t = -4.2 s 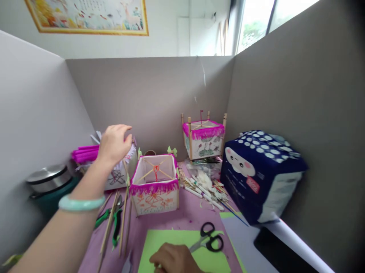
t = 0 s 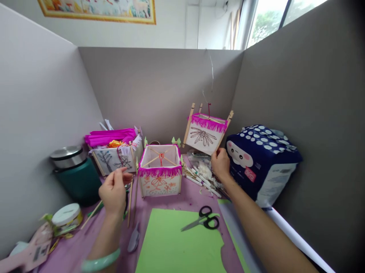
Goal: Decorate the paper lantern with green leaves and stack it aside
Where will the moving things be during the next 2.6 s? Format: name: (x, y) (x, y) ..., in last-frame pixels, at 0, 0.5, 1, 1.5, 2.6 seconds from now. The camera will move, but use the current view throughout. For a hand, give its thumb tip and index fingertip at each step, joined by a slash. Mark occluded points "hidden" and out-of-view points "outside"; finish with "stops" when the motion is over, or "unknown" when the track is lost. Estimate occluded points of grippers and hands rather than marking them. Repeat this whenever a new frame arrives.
right hand: (215, 152)/(214, 150) (218, 152)/(217, 150) (193, 147)/(202, 141) (195, 141)/(197, 141) (177, 186)/(178, 182)

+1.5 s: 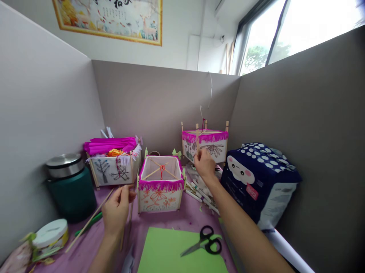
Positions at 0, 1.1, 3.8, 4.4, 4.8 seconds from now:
pink-fringed paper lantern with green leaves: (161, 184) (160, 184) (155, 170) (166, 186) (166, 197)
pink-fringed paper lantern with bare wooden posts: (205, 146) (212, 147) stops
left hand: (128, 187)/(132, 187) (145, 197)/(141, 197) unknown
right hand: (197, 154)/(199, 154) (177, 201)/(179, 197) (180, 209)/(177, 201) (191, 187)/(189, 182) (194, 193)/(192, 192)

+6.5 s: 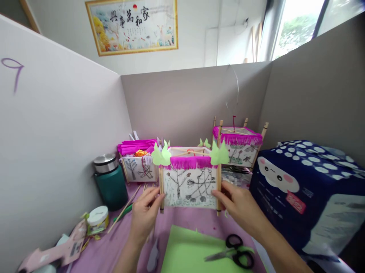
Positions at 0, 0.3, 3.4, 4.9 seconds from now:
pink-fringed paper lantern with green leaves: (189, 178) (163, 133) (134, 138) (134, 138)
left hand: (163, 193)/(164, 189) (141, 172)/(135, 160) (179, 213)/(183, 205) (174, 203)/(176, 204)
right hand: (213, 189)/(218, 197) (187, 146)/(191, 152) (206, 174)/(202, 174) (191, 211)/(190, 195)

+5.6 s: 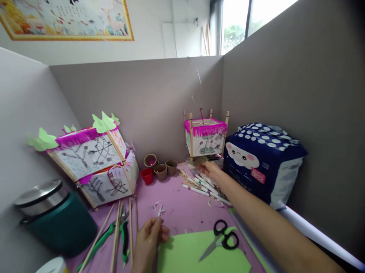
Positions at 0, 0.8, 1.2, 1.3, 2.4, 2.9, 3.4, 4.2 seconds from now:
green paper sheet: (200, 253) (200, 253) (200, 253) (200, 253) (169, 238) (173, 188) (164, 205) (164, 208)
black-handled scissors: (220, 239) (220, 239) (220, 239) (220, 239) (214, 226) (222, 230) (222, 230) hidden
dried olive-brown leaf: (199, 162) (203, 162) (207, 163) stops
left hand: (164, 217)/(164, 226) (164, 219)/(164, 228) (152, 215)/(152, 221) (145, 215)/(146, 219) (148, 206)/(145, 210) (115, 205)/(111, 187) (162, 223)/(155, 210) (151, 219)/(145, 210)
right hand: (199, 158)/(198, 159) (200, 169)/(202, 163) (207, 175)/(208, 172) (206, 174)/(205, 172) (216, 228)/(214, 221) (197, 188)/(198, 193) (186, 208)/(191, 217) (206, 184)/(203, 196)

